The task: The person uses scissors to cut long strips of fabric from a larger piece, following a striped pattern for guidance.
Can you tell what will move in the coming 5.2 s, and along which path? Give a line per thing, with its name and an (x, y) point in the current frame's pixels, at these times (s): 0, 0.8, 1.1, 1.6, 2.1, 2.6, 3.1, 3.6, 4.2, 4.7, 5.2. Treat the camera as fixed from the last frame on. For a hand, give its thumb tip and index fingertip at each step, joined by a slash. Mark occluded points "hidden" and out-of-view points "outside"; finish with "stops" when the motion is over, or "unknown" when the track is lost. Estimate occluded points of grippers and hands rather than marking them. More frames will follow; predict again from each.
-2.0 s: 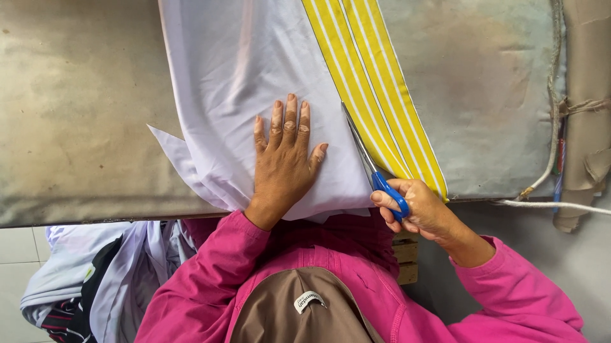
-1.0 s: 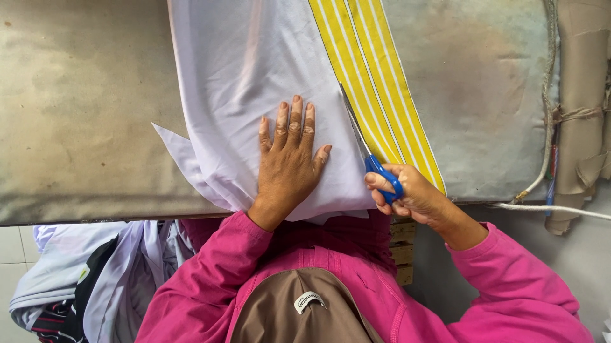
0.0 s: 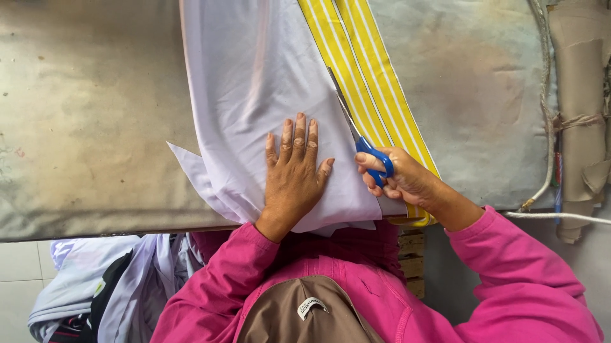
blue-handled scissors: (359, 139) (353, 118) (353, 117) (352, 118) (343, 97) (340, 89) (338, 81) (338, 78) (433, 123) (530, 218) (499, 230)
white fabric piece: (265, 110) (265, 110) (265, 110) (265, 110) (265, 110) (265, 110) (265, 110) (265, 110) (272, 118) (239, 141) (253, 125)
yellow striped fabric strip: (380, 105) (380, 105) (380, 105) (380, 105) (380, 105) (380, 105) (380, 105) (380, 105) (380, 105) (373, 186) (381, 171)
left hand: (332, 159)/(314, 122) (332, 160)/(314, 123) (331, 159)/(314, 122) (331, 159)/(314, 122) (330, 159)/(313, 123) (330, 159)/(313, 123) (330, 159)/(312, 122) (331, 161)/(313, 123) (222, 150)/(207, 153) (236, 253)/(238, 246) outside
right hand: (357, 153)/(359, 169) (352, 130)/(352, 150) (353, 132)/(354, 149) (353, 133)/(356, 150) (340, 108)/(343, 131) (338, 101)/(341, 123) (334, 93)/(338, 116) (333, 94)/(341, 113) (426, 149)/(439, 146) (487, 232)/(497, 228) (457, 251)/(463, 247)

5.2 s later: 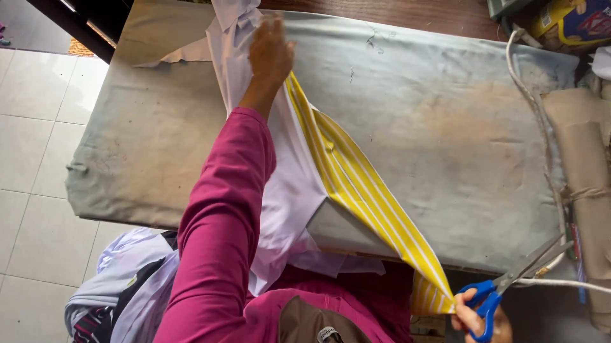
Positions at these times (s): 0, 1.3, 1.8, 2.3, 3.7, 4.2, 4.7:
blue-handled scissors: (501, 284) (526, 324) (518, 317) (520, 299) (388, 268) (385, 253) (383, 229)
white fabric piece: (282, 162) hidden hidden (312, 155) (308, 162) (310, 162) (303, 154)
yellow striped fabric strip: (361, 186) (359, 188) (397, 182) (397, 164) stops
right hand: (458, 302)/(465, 299) (476, 337)/(481, 340) (477, 336)/(481, 324) (477, 306)/(480, 305) (387, 293)/(380, 296) (388, 268)/(378, 284) (384, 241)/(380, 258)

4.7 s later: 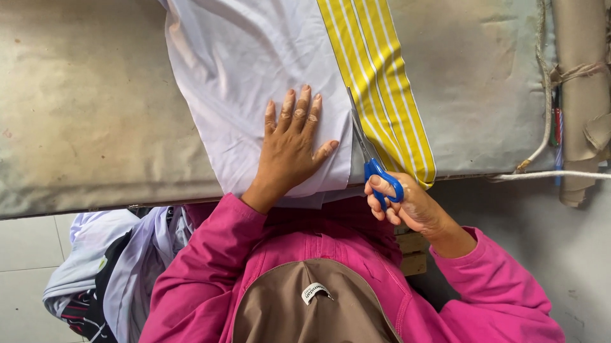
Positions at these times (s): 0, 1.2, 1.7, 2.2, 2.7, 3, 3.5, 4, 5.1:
blue-handled scissors: (369, 160) (363, 141) (358, 124) (352, 107) (349, 97) (347, 94) (342, 76) (337, 60) (322, 28)
left hand: (337, 141)/(319, 97) (333, 143)/(305, 97) unknown
right hand: (373, 174)/(369, 191) (364, 155)/(365, 172) (358, 137)/(358, 156) (353, 120)/(353, 143) (349, 107)/(349, 131) (348, 108)/(351, 129) (341, 88)/(345, 112) (336, 71)/(340, 97) (321, 38)/(326, 70)

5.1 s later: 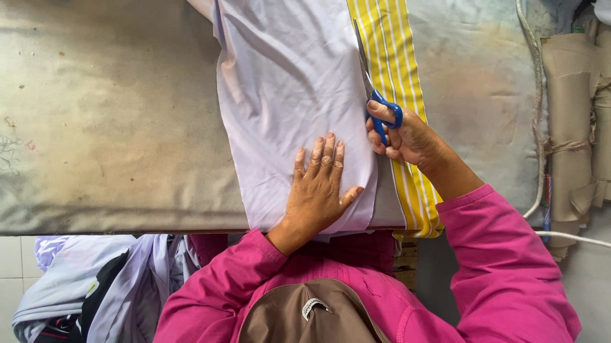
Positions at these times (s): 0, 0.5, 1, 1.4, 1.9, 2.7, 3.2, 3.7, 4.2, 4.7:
blue-handled scissors: (371, 91) (368, 78) (365, 67) (366, 64) (365, 50) (361, 27) (359, 22) (355, 11) outside outside
right hand: (371, 101)/(367, 126) (371, 86)/(365, 113) (366, 75)/(362, 103) (362, 75)/(364, 99) (360, 61)/(362, 86) (359, 33)/(356, 66) (356, 33)/(358, 61) (348, 26)/(356, 46) (346, 9)/(353, 28) outside/(349, 24)

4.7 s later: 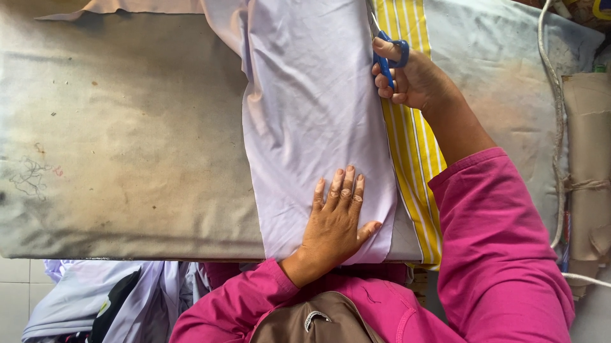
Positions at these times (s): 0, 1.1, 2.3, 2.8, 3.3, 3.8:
blue-handled scissors: (379, 34) (489, 87) (489, 102) stops
white fabric piece: (316, 133) (321, 141) (245, 286) (289, 205) (255, 207) hidden
yellow striped fabric strip: (409, 135) (409, 135) (409, 135) (409, 135) (409, 135) (413, 174)
left hand: (380, 222)/(362, 178) (343, 267)/(337, 263) outside/(326, 342) (261, 244)/(256, 236) (257, 241)/(256, 219) (311, 276)/(309, 259)
right hand: (373, 42)/(376, 66) (497, 125)/(505, 118) outside (383, 321)/(378, 311) (351, 242)/(358, 220) (432, 296)/(453, 299)

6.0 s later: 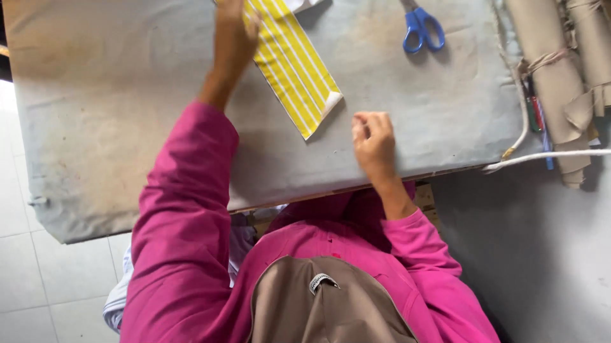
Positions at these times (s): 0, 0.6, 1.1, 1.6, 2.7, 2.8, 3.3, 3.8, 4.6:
blue-handled scissors: (416, 17) (416, 17) (416, 52) (357, 210) (351, 195) (351, 194) (347, 186) (347, 185) (344, 180)
right hand: (354, 122)/(353, 118) (399, 53)/(411, 38) (415, 80)/(411, 82) (366, 230)/(356, 240) (347, 213)/(349, 223) (347, 214)/(350, 224) (342, 205)/(345, 217) (340, 202)/(344, 214) (336, 198)/(341, 210)

